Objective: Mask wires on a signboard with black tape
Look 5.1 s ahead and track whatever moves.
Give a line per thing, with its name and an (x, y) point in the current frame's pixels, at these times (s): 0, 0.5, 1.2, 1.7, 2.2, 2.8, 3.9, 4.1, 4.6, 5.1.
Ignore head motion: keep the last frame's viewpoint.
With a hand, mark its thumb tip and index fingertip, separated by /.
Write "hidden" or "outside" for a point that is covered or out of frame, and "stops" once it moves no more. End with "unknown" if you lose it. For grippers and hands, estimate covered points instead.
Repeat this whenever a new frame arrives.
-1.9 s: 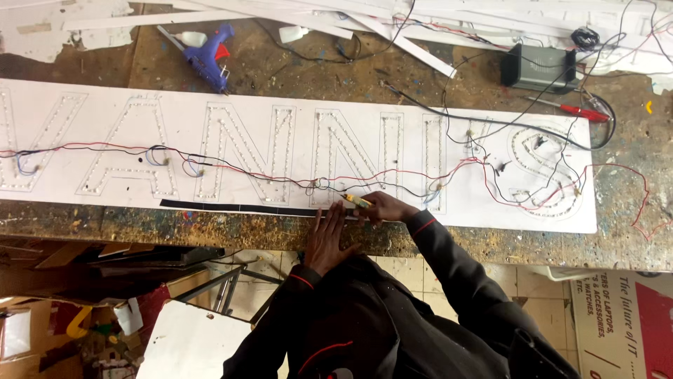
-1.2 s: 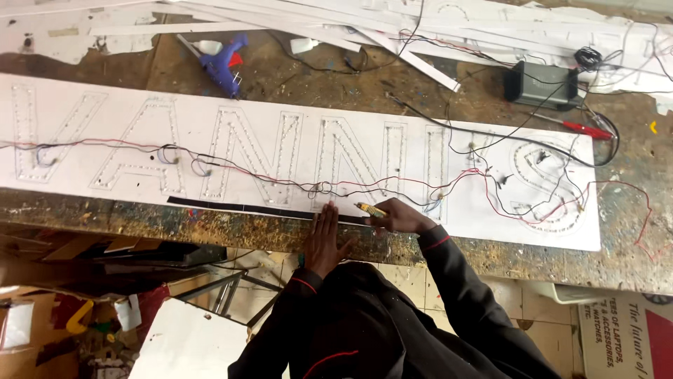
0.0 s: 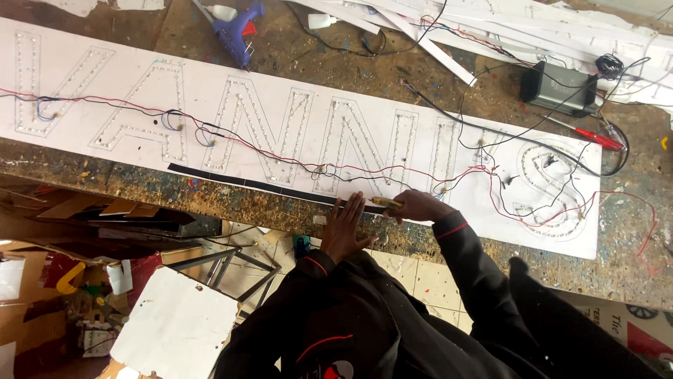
yellow utility knife: (386, 202) (389, 202) (408, 205) (413, 205) (425, 197) (331, 230) (315, 212) (314, 210) (315, 216) (320, 219)
left hand: (379, 239)/(366, 200) (392, 244)/(378, 203) (397, 248)/(393, 206) (399, 248)/(392, 206) (386, 242)/(383, 207) (318, 221)/(314, 200) (304, 211)/(307, 194) (303, 213)/(310, 196) (302, 210)/(310, 196) (303, 207)/(309, 195)
right hand: (387, 216)/(393, 220) (384, 215)/(391, 221) (401, 216)/(402, 221) (403, 218)/(413, 223) (415, 203)/(423, 206) (324, 239)/(324, 233) (305, 215)/(318, 221) (305, 213)/(316, 219) (308, 218)/(319, 226) (313, 216)/(324, 225)

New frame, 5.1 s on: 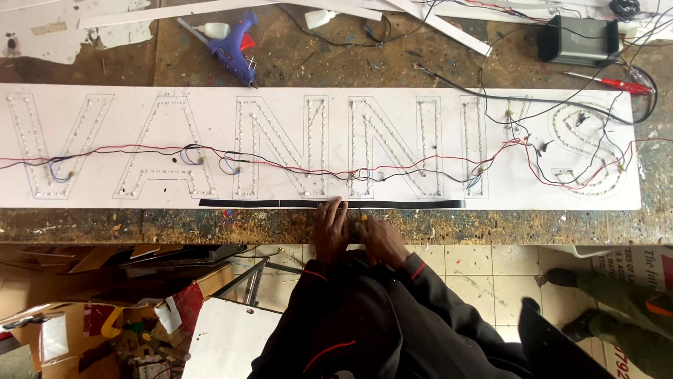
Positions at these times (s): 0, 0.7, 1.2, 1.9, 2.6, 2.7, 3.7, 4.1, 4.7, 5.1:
yellow utility knife: (363, 223) (355, 215) (356, 217) (385, 230) (383, 219) (383, 218) (376, 238) (320, 218) (275, 215) (242, 192)
short piece of black tape: (240, 203) (240, 203) (240, 203) (240, 203) (240, 203) (240, 203) (240, 203) (240, 203) (232, 207) (226, 208)
left hand: (345, 215)/(348, 202) (347, 219)/(348, 203) (348, 219)/(348, 203) (348, 217)/(350, 202) (376, 228)/(376, 209) (376, 227)/(376, 209) (340, 224)/(346, 209) (235, 208)/(224, 197) (197, 204)/(195, 205) (197, 206)/(198, 211)
right hand: (357, 222)/(367, 228) (345, 221)/(358, 225) (347, 221)/(359, 224) (379, 225)/(386, 234) (373, 222)/(385, 221) (372, 222)/(384, 222) (364, 231)/(378, 239) (310, 231)/(325, 219) (267, 224)/(278, 207) (241, 205)/(256, 193)

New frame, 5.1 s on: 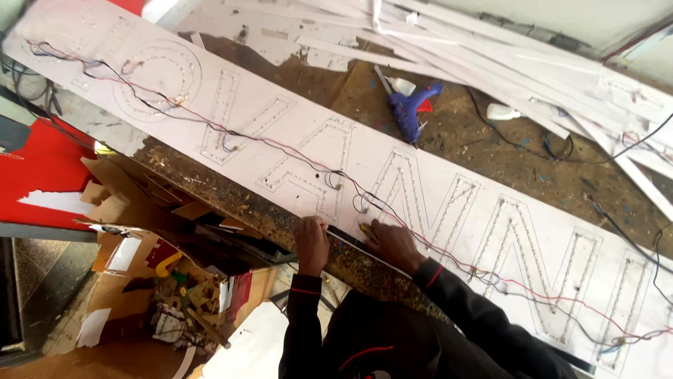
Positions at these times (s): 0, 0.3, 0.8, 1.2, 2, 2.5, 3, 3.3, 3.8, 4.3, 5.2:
yellow utility knife: (368, 231) (367, 227) (369, 231) (377, 251) (391, 245) stops
short piece of black tape: (342, 235) (344, 227) (345, 225) (368, 241) (403, 228) (407, 228) (425, 243) (462, 264) (492, 278) (494, 280) (505, 275)
red and black wires: (501, 284) (501, 284) (501, 284) (501, 284) (501, 284) (501, 284) (501, 284) (501, 284) (482, 275) (483, 275) (477, 268)
left hand: (323, 223)/(322, 227) (328, 223)/(329, 222) (330, 225)/(329, 229) (366, 237)/(375, 237) (396, 211)/(394, 211) (399, 213)/(396, 210) (414, 221)/(415, 218) (461, 250)/(461, 249) (483, 276)/(485, 273) (480, 273)/(484, 273) (474, 268)/(471, 268)
right hand: (361, 242)/(377, 236) (360, 235)/(377, 228) (360, 233)/(373, 223) (378, 224)/(366, 252) (408, 238)/(402, 245) (413, 238)/(405, 245) (432, 252)/(423, 260) (462, 275)/(454, 282) (502, 284)/(494, 281) (505, 285)/(494, 281) (515, 278)/(501, 273)

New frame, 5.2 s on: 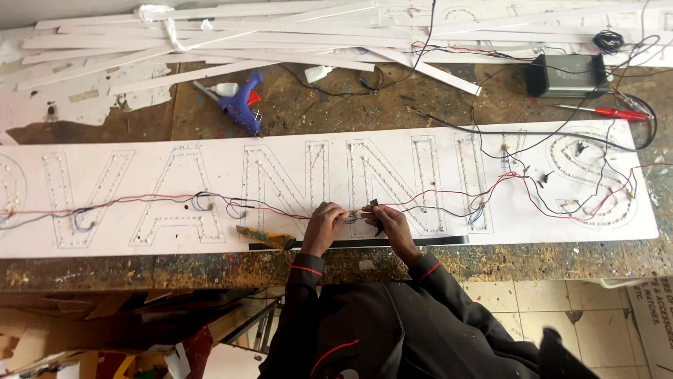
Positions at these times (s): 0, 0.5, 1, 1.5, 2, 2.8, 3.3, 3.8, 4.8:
short piece of black tape: (372, 207) (365, 214) (354, 210) (353, 209) (353, 211) (359, 219) (352, 217) (353, 205) (352, 196)
right hand: (374, 206)/(366, 207) (365, 216)/(359, 220) (354, 211)/(354, 212) (353, 211)/(354, 209) (353, 212)/(353, 210) (362, 211)/(367, 205) (353, 217)/(353, 218) (354, 200)/(353, 199) (355, 198)/(356, 193)

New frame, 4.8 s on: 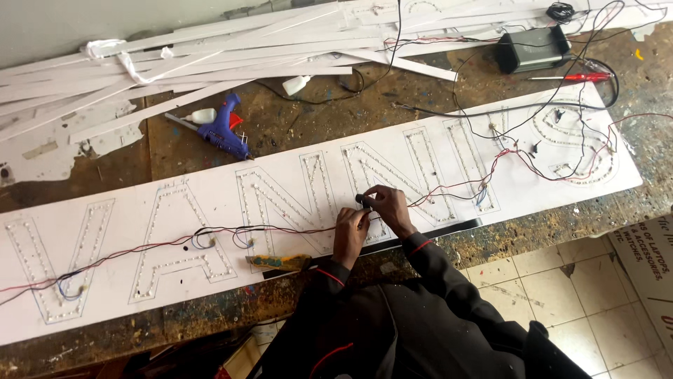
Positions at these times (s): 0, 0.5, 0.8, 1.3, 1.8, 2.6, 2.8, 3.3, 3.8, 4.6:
short piece of black tape: (362, 200) (371, 210) (366, 215) (369, 217) (367, 220) (369, 204) (368, 201) (370, 199) (371, 208) (372, 205)
right hand: (364, 201)/(364, 196) (381, 213)/(370, 203) (372, 212)/(367, 211) (369, 218)/(366, 211) (367, 217)/(365, 211) (366, 198)/(366, 197) (367, 198)/(367, 197) (370, 191)/(368, 187) (379, 210)/(370, 197) (373, 202)/(372, 202)

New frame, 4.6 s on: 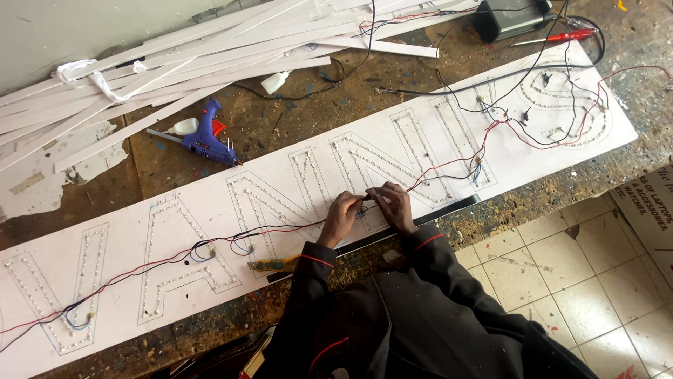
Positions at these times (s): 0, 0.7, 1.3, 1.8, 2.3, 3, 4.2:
right hand: (369, 192)/(368, 193) (363, 185)/(365, 184) (362, 182)/(374, 168) (370, 197)/(365, 192) (369, 189)/(372, 192) (365, 183)/(366, 185) (361, 183)/(361, 176)

